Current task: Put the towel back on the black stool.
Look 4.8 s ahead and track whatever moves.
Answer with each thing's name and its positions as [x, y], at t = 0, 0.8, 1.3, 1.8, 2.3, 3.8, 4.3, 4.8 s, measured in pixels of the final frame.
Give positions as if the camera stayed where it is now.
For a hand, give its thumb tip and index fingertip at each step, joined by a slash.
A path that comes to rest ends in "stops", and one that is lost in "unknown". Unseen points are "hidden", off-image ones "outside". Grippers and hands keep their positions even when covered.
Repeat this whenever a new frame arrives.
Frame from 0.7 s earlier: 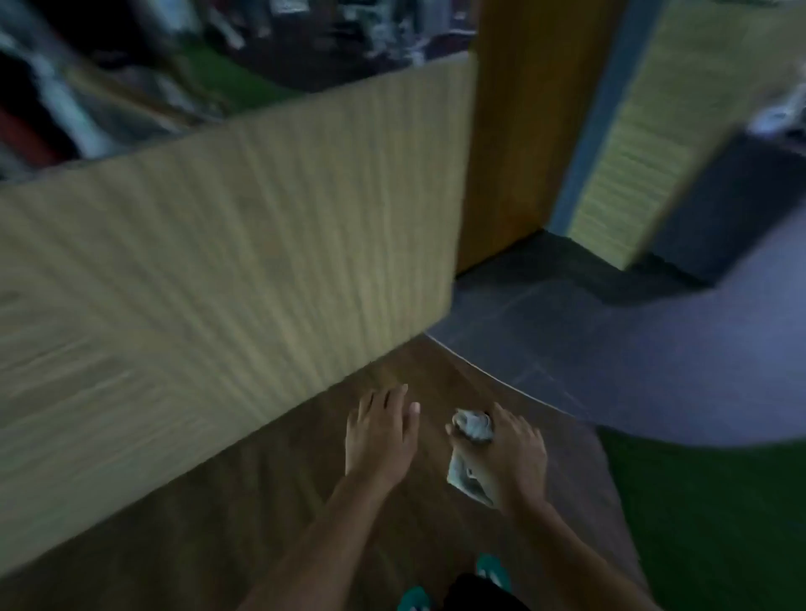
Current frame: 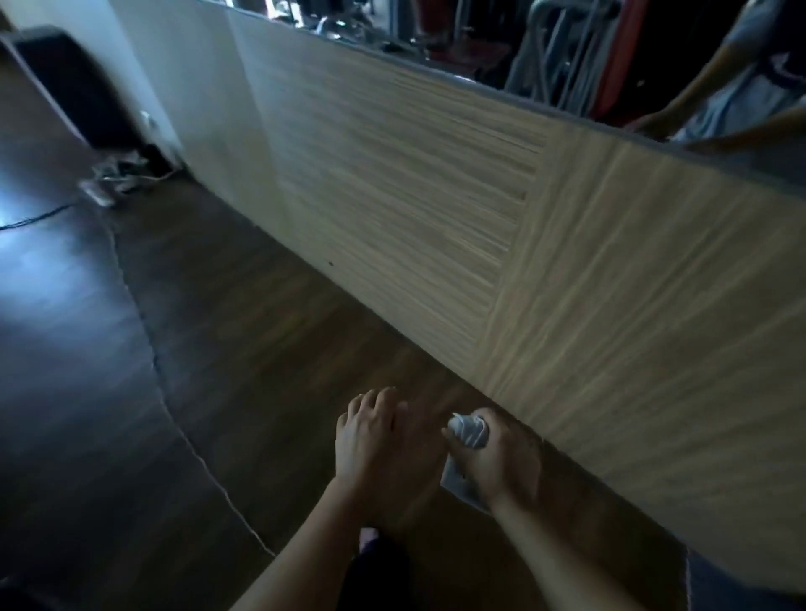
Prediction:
crumpled white towel: [463, 454] [267, 226] [189, 148] [86, 101] [5, 71] outside outside outside
left hand: [403, 403]/[396, 387] [218, 220]/[213, 222] [139, 141]/[135, 154] [44, 107]/[39, 114] outside outside outside outside
right hand: [444, 425]/[465, 429] [253, 219]/[270, 217] [174, 145]/[186, 139] [70, 95]/[85, 95] outside/[1, 66] outside outside outside

